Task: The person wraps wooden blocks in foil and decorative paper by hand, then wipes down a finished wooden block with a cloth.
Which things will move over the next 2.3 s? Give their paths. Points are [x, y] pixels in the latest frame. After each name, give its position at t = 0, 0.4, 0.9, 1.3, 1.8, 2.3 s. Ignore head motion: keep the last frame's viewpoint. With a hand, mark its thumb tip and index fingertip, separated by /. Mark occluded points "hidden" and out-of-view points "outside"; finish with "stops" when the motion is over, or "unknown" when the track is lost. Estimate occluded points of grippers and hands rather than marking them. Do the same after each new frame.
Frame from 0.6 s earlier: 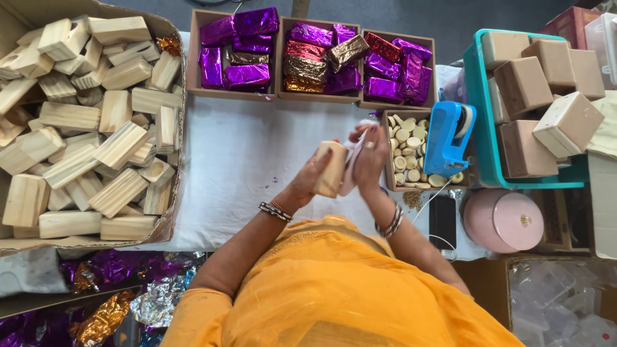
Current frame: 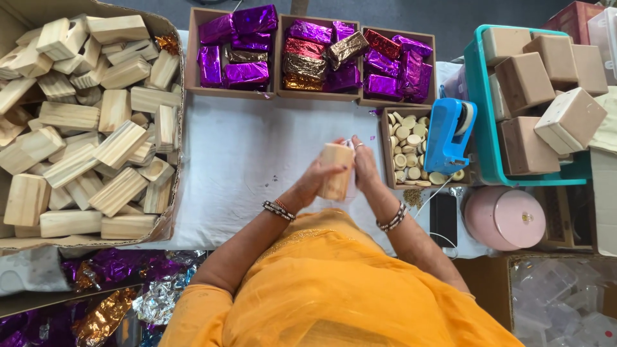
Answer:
light wooden block: [335, 172] [317, 154] [299, 138] [284, 135] [314, 151] [326, 169]
pale pink cloth: [352, 164] [330, 150] [316, 152] [325, 180] [339, 151] [345, 159]
left hand: [346, 168]/[345, 147] [322, 142]/[311, 136] [294, 121]/[297, 122] [270, 122]/[264, 127] [302, 142]/[298, 140] [324, 155]/[325, 155]
right hand: [355, 137]/[341, 145] [331, 146]/[330, 131] [315, 157]/[317, 135] [328, 200]/[326, 179] [342, 150]/[339, 137] [357, 136]/[341, 140]

